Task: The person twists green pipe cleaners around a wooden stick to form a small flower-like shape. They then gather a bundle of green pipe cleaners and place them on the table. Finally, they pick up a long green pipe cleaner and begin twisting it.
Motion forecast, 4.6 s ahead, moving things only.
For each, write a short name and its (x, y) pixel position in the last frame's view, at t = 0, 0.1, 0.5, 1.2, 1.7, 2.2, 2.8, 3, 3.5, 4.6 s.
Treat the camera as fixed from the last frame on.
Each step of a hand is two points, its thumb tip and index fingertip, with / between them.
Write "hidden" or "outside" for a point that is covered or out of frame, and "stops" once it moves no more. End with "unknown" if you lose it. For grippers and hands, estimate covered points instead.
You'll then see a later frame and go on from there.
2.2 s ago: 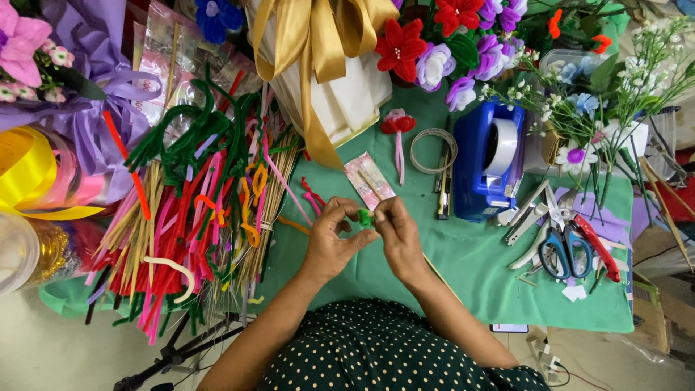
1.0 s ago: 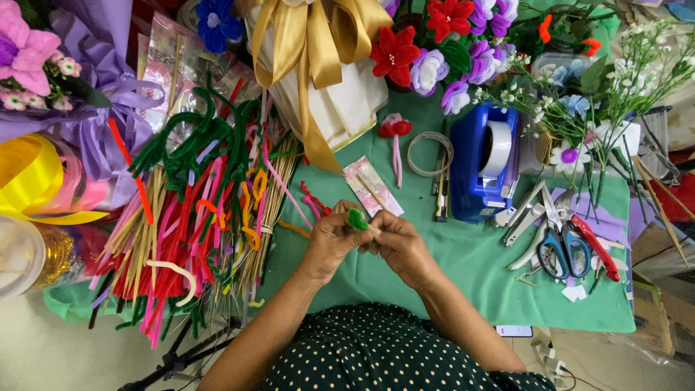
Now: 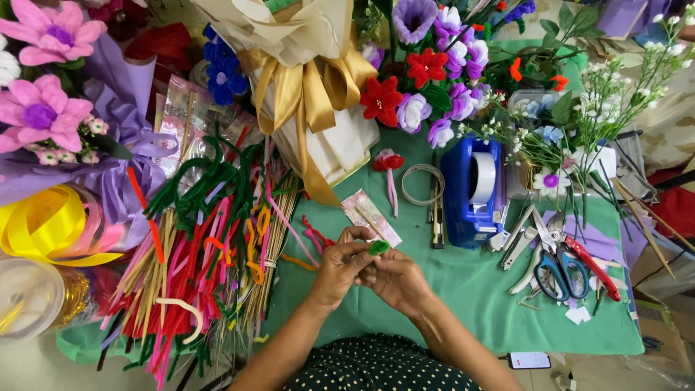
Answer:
small green pipe-cleaner flower piece: (378, 248) (376, 242) (365, 251) (364, 232) (369, 239) (396, 248) (400, 246) (399, 249) (392, 253) (394, 253)
left hand: (374, 256)/(380, 252) (379, 253)/(380, 242) (377, 252)/(377, 249) (376, 239)/(374, 247) (375, 252)/(374, 256) (393, 270)/(398, 276) (393, 271)/(391, 273) (391, 271)/(391, 279) (385, 273)/(387, 272) (371, 261)/(375, 265)
right hand: (372, 260)/(369, 252) (376, 249)/(374, 246) (379, 254)/(377, 253) (386, 256)/(377, 248) (392, 250)/(380, 240) (400, 255)/(394, 263) (393, 257)/(381, 255) (390, 265)/(383, 258) (388, 268)/(387, 273) (384, 268)/(381, 264)

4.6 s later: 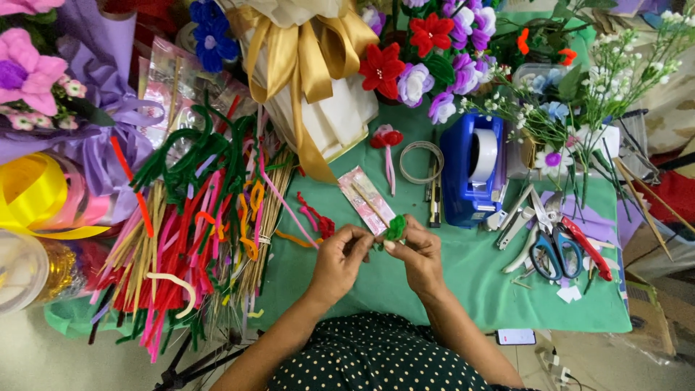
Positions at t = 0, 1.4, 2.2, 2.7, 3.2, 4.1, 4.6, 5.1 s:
small green pipe-cleaner flower piece: (395, 228) (392, 233) (392, 224) (389, 229) (368, 210) (389, 230) (391, 223) (402, 190)
left hand: (372, 236)/(375, 241) (381, 248)/(378, 251) (378, 243)/(387, 242) (379, 252)/(380, 257) (372, 225)/(370, 226) (383, 240)/(377, 239) (388, 237)/(382, 236) (328, 213)/(317, 194)
right hand: (384, 244)/(382, 240) (385, 240)/(397, 249) (386, 240)/(384, 239) (383, 247)/(378, 244) (395, 235)/(384, 220) (381, 225)/(372, 221) (384, 231)/(383, 204) (404, 197)/(407, 191)

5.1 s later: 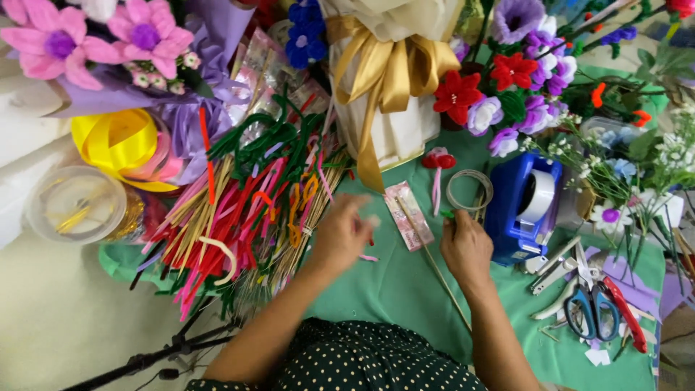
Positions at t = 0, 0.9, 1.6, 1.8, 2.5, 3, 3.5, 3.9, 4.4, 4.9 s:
bundle of dark green pipe cleaners: (263, 136) (263, 136) (263, 136) (263, 136) (263, 136) (263, 136) (263, 136) (263, 136) (263, 136) (300, 118)
left hand: (377, 221)/(370, 201) (274, 176)/(265, 157) (262, 161)/(270, 147) (257, 158)/(264, 144) (267, 145)/(271, 123) (269, 149)/(276, 126) (274, 165)/(278, 147) (272, 167)/(278, 147) (271, 168)/(275, 148) (282, 182)/(285, 157)
right hand: (448, 223)/(452, 218) (355, 207)/(345, 184) (324, 186)/(313, 176) (331, 190)/(319, 178) (328, 183)/(314, 163) (340, 181)/(325, 157) (311, 114)/(309, 96) (296, 123)/(308, 107) (311, 106)/(314, 99) (355, 111)/(354, 101)

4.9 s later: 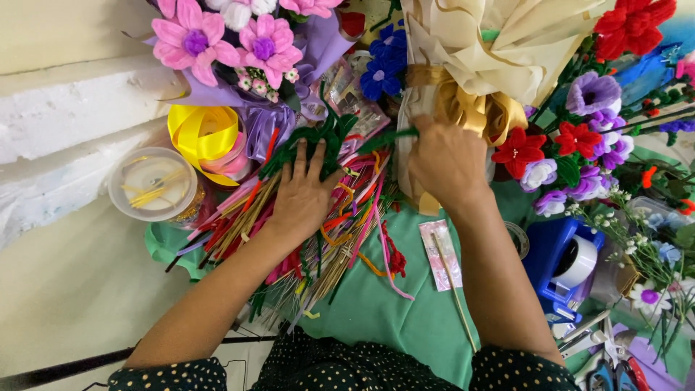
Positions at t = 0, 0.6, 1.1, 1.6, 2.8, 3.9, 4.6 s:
bundle of dark green pipe cleaners: (364, 141) (376, 188) (391, 182) (372, 187) (413, 213) (412, 206) (443, 254)
left hand: (330, 197)/(339, 174) (308, 153)/(303, 144) (307, 137)/(299, 134) (366, 205)/(359, 202) (327, 145)/(328, 136) (381, 164)/(384, 164) (428, 205)/(432, 196)
right hand: (420, 146)/(418, 136) (380, 195)/(370, 175) (391, 176)/(387, 165) (379, 186)/(375, 175) (410, 202)/(410, 194) (401, 201)/(405, 187) (430, 254)/(429, 228)

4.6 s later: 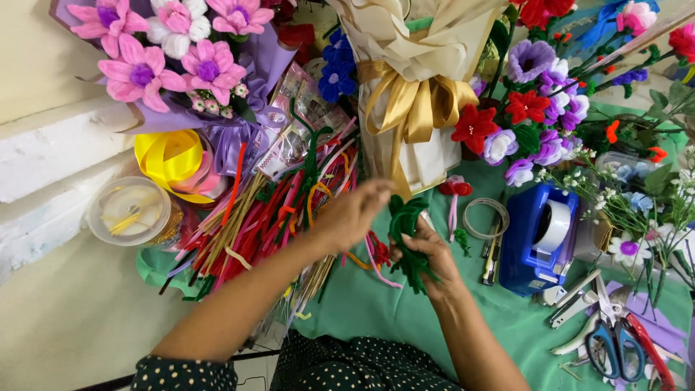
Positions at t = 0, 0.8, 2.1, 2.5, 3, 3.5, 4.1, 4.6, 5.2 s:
bundle of dark green pipe cleaners: (409, 239) (421, 227) (494, 300) (544, 325) (537, 329) (545, 347) (523, 330) (515, 317) (512, 314)
left hand: (385, 193)/(394, 185) (312, 89)/(301, 88) (499, 281)/(498, 278) (479, 271)/(476, 275) (489, 299)/(485, 296) (576, 355)/(599, 348) (533, 373)/(535, 345) (560, 363)/(557, 357) (563, 368)/(567, 357)
right hand: (403, 242)/(400, 216) (416, 224)/(419, 202) (475, 303)/(502, 263) (536, 345)/(560, 311) (531, 339)/(558, 315) (576, 385)/(577, 371) (579, 387)/(584, 380) (595, 355)/(616, 330) (609, 362)/(613, 333)

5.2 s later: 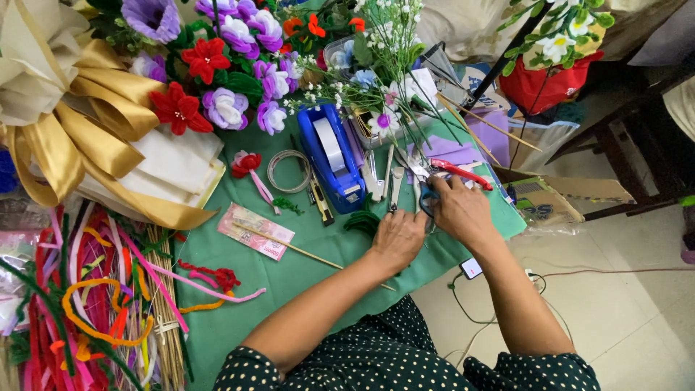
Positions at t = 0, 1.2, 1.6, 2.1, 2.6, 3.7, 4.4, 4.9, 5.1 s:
bundle of dark green pipe cleaners: (366, 224) (377, 248) (378, 248) (380, 248) (377, 241) stops
blue-handled scissors: (428, 189) (447, 194) stops
white and metal stapler: (394, 180) (378, 176) (389, 180) (397, 180) (376, 173) (358, 160) stops
white-handled pliers: (416, 193) hidden hidden hidden hidden (402, 184) (395, 167) (380, 151) (377, 152)
left hand: (422, 231)/(419, 221) (381, 242)/(369, 230) (386, 244)/(372, 230) (386, 245)/(377, 226) (378, 241)/(366, 229) (354, 195)/(347, 175) (346, 222)/(338, 200) (347, 231)/(339, 207) (349, 239)/(341, 215)
right hand: (438, 204)/(430, 180) (386, 199)/(395, 181) (388, 208)/(404, 190) (391, 208)/(406, 192) (374, 202)/(386, 183) (407, 209)/(414, 198) (400, 182)/(411, 146) (366, 166)/(380, 154) (366, 162)/(379, 153)

